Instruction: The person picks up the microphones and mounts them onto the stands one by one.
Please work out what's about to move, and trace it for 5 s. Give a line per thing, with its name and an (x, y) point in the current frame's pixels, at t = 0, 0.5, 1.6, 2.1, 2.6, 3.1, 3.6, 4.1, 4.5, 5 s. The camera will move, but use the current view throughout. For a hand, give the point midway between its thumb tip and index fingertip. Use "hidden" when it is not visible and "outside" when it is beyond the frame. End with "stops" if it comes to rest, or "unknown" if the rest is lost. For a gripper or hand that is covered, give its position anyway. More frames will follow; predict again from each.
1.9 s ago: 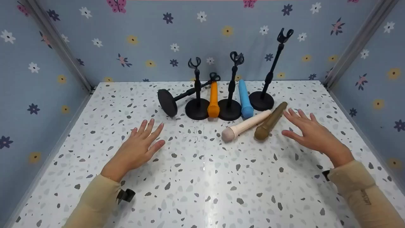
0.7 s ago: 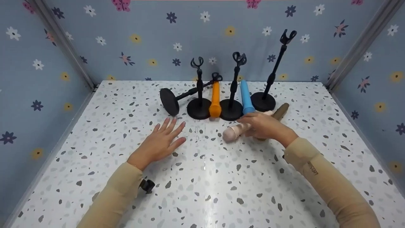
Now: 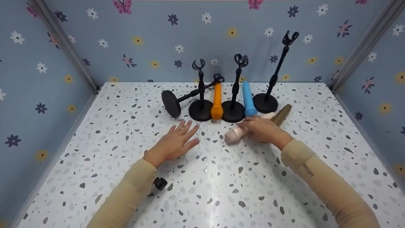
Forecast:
pale pink microphone: (242, 131) (242, 133) (246, 121) (256, 118) (257, 117) (257, 115) (258, 115) (266, 114) (256, 118) (249, 121)
black microphone stand: (235, 92) (235, 92) (235, 92) (235, 92) (235, 92) (235, 91) (237, 93) (237, 98) (233, 107) (233, 108)
left hand: (194, 130) (201, 126) (217, 127) (226, 121) (230, 109) (229, 102) (232, 99) (232, 103) (228, 111) (226, 116)
right hand: (239, 128) (240, 129) (243, 117) (251, 114) (252, 112) (253, 113) (254, 113) (258, 112) (251, 115) (245, 118)

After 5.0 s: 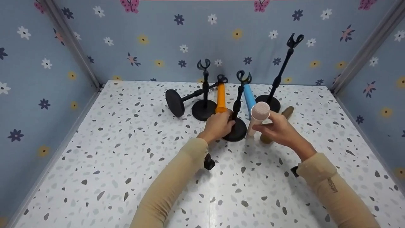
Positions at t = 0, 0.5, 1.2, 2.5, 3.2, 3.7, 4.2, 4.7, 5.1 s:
pale pink microphone: (257, 119) (257, 121) (251, 122) (260, 89) (274, 59) (264, 57) (251, 62) (240, 66) (227, 75)
black microphone stand: (237, 108) (232, 114) (223, 115) stops
left hand: (229, 116) (227, 121) (220, 121) (224, 96) stops
right hand: (249, 118) (248, 119) (242, 123) (250, 85) (260, 53) (254, 48) (238, 56) (226, 63) (218, 73)

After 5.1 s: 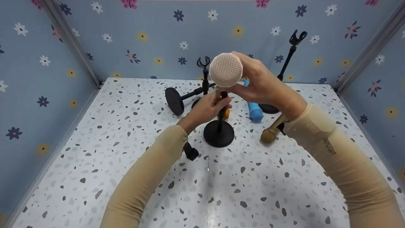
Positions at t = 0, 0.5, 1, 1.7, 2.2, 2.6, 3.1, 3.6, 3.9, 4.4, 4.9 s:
pale pink microphone: (225, 73) (235, 71) (234, 74) (234, 74) (233, 75) (232, 75) (233, 76) (234, 76) (235, 74) (232, 76) (229, 78)

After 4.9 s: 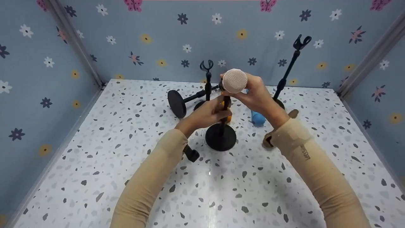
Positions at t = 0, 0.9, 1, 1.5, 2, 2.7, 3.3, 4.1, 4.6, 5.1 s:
right hand: (218, 82) (238, 93) (236, 102) (224, 133) stops

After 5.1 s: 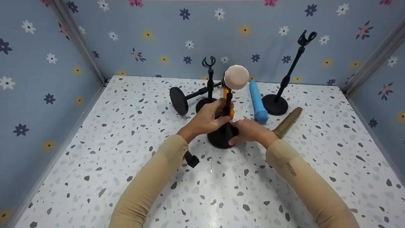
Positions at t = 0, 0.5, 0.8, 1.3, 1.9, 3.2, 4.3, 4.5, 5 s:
pale pink microphone: (235, 78) (234, 81) (234, 81) (236, 76) (236, 66) stops
left hand: (228, 109) (227, 110) (228, 110) (228, 103) (229, 95) stops
right hand: (225, 133) (224, 133) (224, 133) (224, 131) (224, 133) (224, 131) (220, 115) (220, 112) (220, 111)

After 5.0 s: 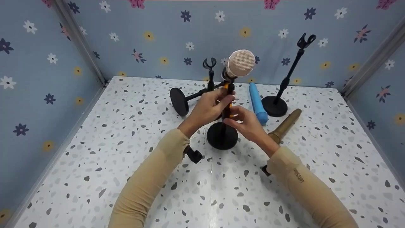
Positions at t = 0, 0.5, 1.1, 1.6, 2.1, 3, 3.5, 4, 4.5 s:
left hand: (229, 95) (230, 95) (229, 94) (228, 94) (228, 93) (229, 92) (228, 92) (228, 93) (215, 115)
right hand: (220, 112) (221, 110) (220, 109) (220, 110) (219, 111) (220, 111) (220, 111) (219, 112) (225, 126)

